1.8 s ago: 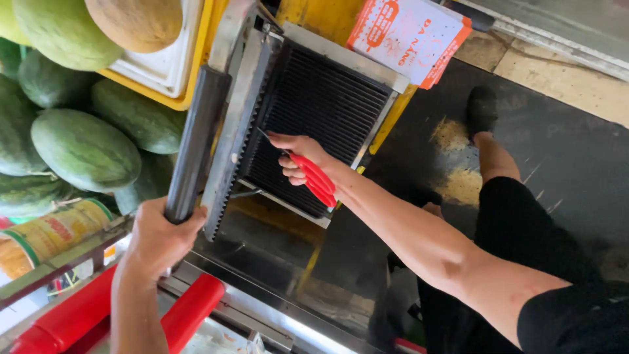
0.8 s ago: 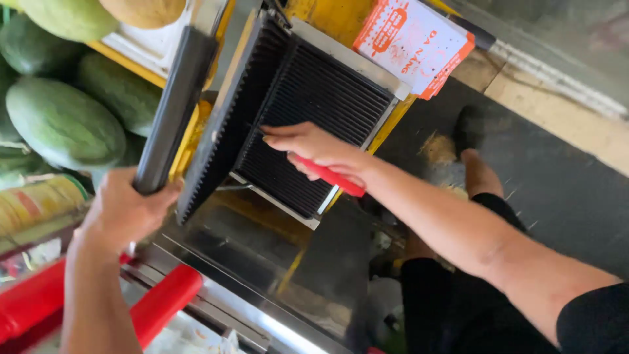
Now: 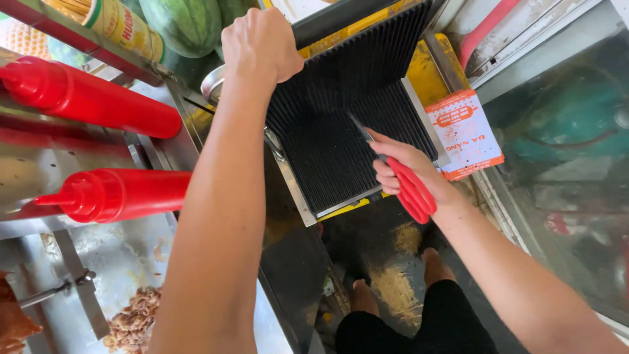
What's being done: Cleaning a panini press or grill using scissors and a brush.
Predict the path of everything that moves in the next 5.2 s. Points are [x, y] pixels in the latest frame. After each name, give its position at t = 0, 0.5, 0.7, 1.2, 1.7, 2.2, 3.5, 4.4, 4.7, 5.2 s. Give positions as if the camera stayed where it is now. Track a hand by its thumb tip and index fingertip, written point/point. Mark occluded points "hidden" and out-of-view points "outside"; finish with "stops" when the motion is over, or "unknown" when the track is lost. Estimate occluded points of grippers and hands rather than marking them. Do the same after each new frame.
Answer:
red-handled scissors: [390, 165] [381, 139] [387, 134] [384, 145] [371, 147] [364, 137] [366, 137] [319, 149] [347, 157] [368, 150]
panini press lid with black handle: [339, 61] [352, 64] [353, 67] [362, 63] [360, 71] [358, 70] [362, 72] [351, 70] [359, 66] [363, 72]
left hand: [277, 57]/[270, 46] [287, 69]/[279, 68] [297, 77]/[281, 76] [302, 77]/[283, 74] [304, 82]/[287, 80] [297, 79]/[284, 85] [299, 88]/[284, 94] [290, 68]/[272, 72] [300, 74]/[284, 82] [301, 80]/[290, 86]
right hand: [376, 148]/[359, 130] [377, 109]/[361, 106] [378, 87]/[392, 126] [375, 105]/[368, 108] [370, 114]/[356, 104] [361, 107]/[368, 132] [361, 104]/[376, 135] [332, 121]/[332, 115] [350, 124]/[344, 116] [365, 119]/[357, 100]

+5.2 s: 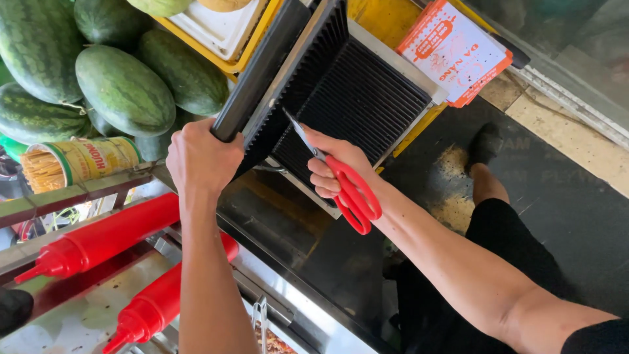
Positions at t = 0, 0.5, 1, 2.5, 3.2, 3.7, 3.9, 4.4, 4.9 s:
red-handled scissors: [330, 164] [318, 155] [323, 144] [322, 176] [328, 175] [339, 182] [335, 179] [328, 167] [327, 157]
panini press lid with black handle: [287, 93] [285, 91] [287, 87] [283, 87] [299, 99] [296, 88] [294, 96] [298, 96] [301, 98]
left hand: [235, 139]/[228, 150] [226, 133]/[217, 148] [238, 138]/[229, 150] [223, 140]/[215, 153] [248, 154]/[238, 166] [241, 144]/[232, 154] [244, 151]/[235, 161] [243, 152]/[232, 169] [248, 154]/[236, 169]
right hand: [313, 136]/[296, 124] [303, 129]/[292, 123] [306, 121]/[323, 140] [303, 144]/[288, 138] [312, 147]/[299, 136] [310, 135]/[332, 183] [313, 139]/[312, 161] [311, 140]/[304, 131] [314, 128]/[308, 131]

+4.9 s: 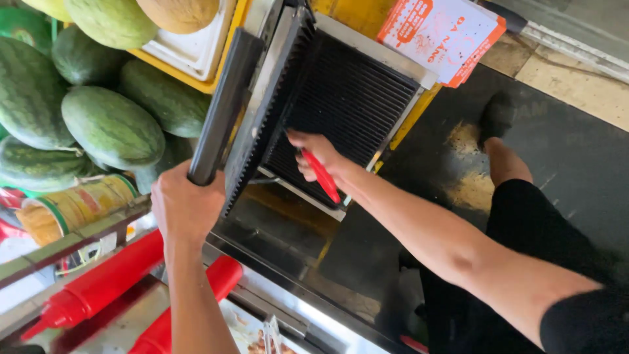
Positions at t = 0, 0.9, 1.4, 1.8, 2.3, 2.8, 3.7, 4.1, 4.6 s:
red-handled scissors: [309, 161] [302, 183] [307, 143] [301, 191] [292, 182] [298, 160] [293, 187] [324, 189] [295, 155]
panini press lid with black handle: [262, 110] [253, 113] [248, 108] [234, 113] [249, 110] [255, 109] [242, 112] [235, 111] [210, 122]
left hand: [215, 178]/[205, 196] [205, 179]/[196, 197] [208, 172]/[194, 193] [190, 157]/[182, 174] [217, 165]/[202, 182] [216, 175]/[202, 196] [199, 166]/[191, 186] [179, 158]/[178, 164] [161, 156]/[147, 147]
right hand: [290, 134]/[286, 137] [278, 154]/[272, 163] [289, 130]/[281, 125] [277, 168]/[256, 162] [270, 161]/[261, 154] [277, 140]/[272, 133] [270, 164]/[266, 153] [298, 170]/[287, 165] [288, 168]/[253, 142]

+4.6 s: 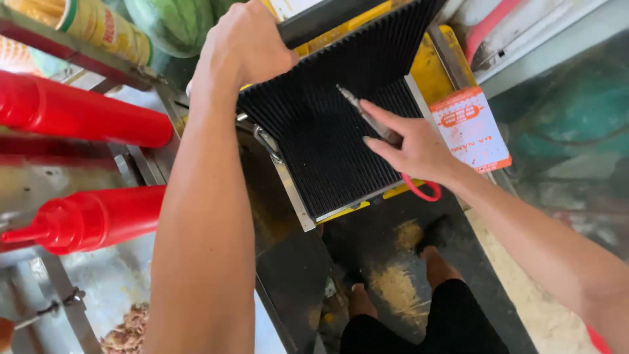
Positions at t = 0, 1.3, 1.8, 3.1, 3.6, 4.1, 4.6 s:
red-handled scissors: [388, 138] [328, 183] [331, 170] [327, 160] [346, 182] [342, 174] [347, 162]
panini press lid with black handle: [336, 64] [340, 73] [342, 74] [364, 75] [366, 75] stops
left hand: [276, 56]/[262, 41] [290, 83]/[283, 80] [295, 71]/[279, 56] [310, 89]/[294, 97] [302, 84]/[292, 89] [306, 86]/[294, 95] [314, 83]/[289, 96]
right hand: [371, 145]/[362, 104] [315, 154]/[300, 149] [321, 132]/[324, 160] [323, 129]/[326, 153] [337, 139]/[323, 141] [336, 134]/[329, 125] [340, 127]/[334, 123]

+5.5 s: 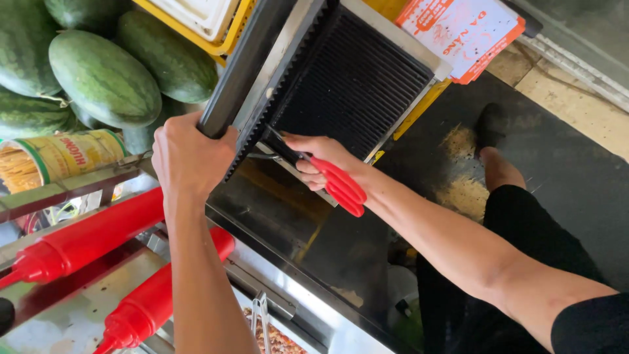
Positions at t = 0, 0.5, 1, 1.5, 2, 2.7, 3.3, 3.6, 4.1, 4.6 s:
red-handled scissors: [314, 164] [309, 154] [294, 194] [290, 172] [295, 164] [341, 142] [281, 106] [305, 93] [289, 87] [303, 42]
panini press lid with black handle: [273, 79] [277, 78] [260, 93] [258, 84] [262, 79] [238, 68] [234, 83] [229, 85] [230, 80] [225, 81]
left hand: [225, 136]/[209, 153] [228, 130]/[213, 150] [217, 128]/[203, 145] [211, 120]/[207, 125] [217, 127]/[213, 135] [205, 83]/[176, 94] [193, 77]/[165, 96] [181, 61]/[153, 77] [180, 60]/[158, 79] [186, 58]/[166, 121]
right hand: [286, 138]/[278, 140] [291, 134]/[301, 148] [272, 164]/[262, 162] [271, 149]/[263, 140] [279, 140]/[271, 133] [332, 165]/[304, 118] [274, 122]/[258, 122] [302, 101]/[274, 106] [284, 95]/[254, 109] [287, 52]/[268, 59]

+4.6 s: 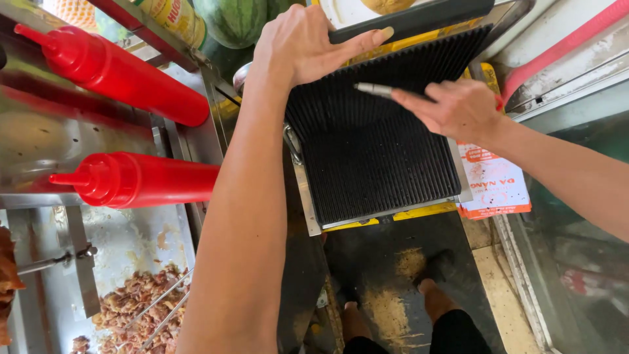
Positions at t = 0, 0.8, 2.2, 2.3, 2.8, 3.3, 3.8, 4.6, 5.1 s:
red-handled scissors: [429, 99] [458, 120] [471, 128] [476, 124] [455, 162] [338, 160] [327, 155] [344, 208] [359, 193]
left hand: [381, 37]/[304, 60] [379, 41]/[300, 66] [375, 41]/[301, 69] [374, 42]/[307, 70] [379, 39]/[310, 64] [380, 32]/[323, 39] [382, 33]/[321, 33] [381, 29]/[325, 31] [383, 31]/[326, 32]
right hand: [409, 96]/[396, 89] [444, 121]/[441, 94] [464, 120]/[470, 97] [470, 116]/[473, 91] [446, 152]/[445, 132] [329, 150]/[324, 124] [321, 143]/[318, 117] [340, 199]/[338, 182] [345, 184]/[346, 147]

